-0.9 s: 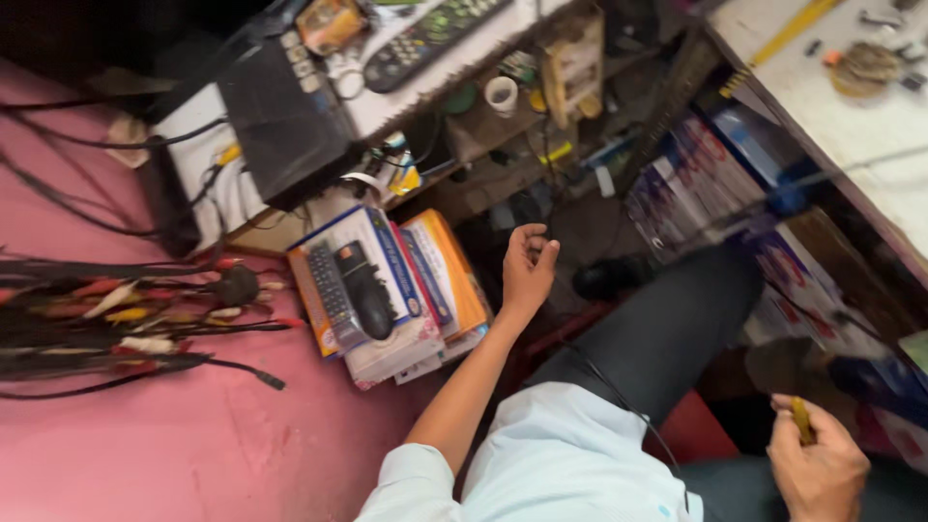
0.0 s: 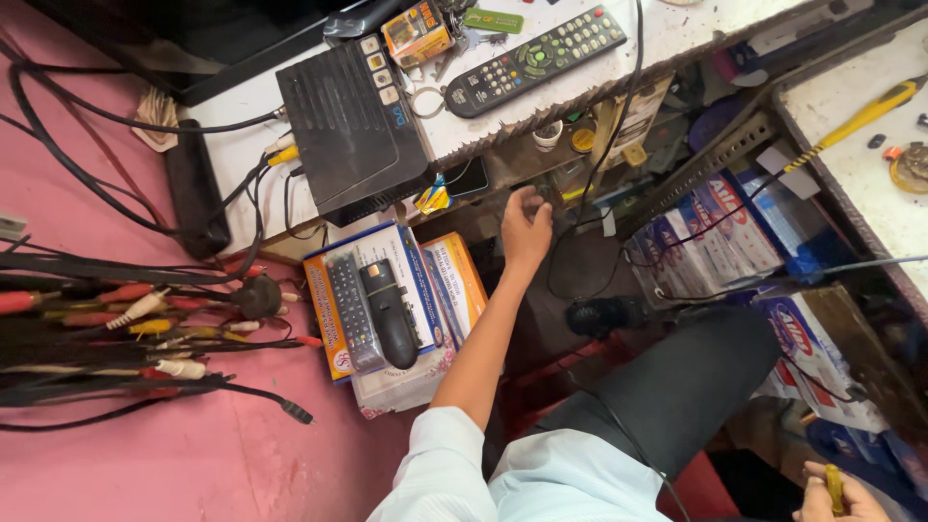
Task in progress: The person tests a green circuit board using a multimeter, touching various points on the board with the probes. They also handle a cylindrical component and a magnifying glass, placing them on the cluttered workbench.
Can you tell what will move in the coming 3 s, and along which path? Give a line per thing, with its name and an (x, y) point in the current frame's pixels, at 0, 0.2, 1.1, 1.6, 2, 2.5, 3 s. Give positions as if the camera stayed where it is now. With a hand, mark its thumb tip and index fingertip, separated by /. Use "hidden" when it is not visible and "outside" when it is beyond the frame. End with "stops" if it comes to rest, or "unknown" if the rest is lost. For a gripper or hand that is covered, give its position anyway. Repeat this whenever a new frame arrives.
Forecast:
small yellow screwdriver: (834, 487) (840, 491) (839, 491) (830, 507) outside outside outside
left hand: (546, 204)/(533, 187) (550, 189)/(535, 171) (554, 141)/(535, 147) (557, 162)/(510, 147) (688, 317)/(673, 283) (739, 327)/(752, 314) (826, 371)/(844, 342)
right hand: (804, 463)/(804, 452) (807, 465)/(807, 452) (810, 450)/(806, 450) (806, 492)/(808, 491) outside outside outside

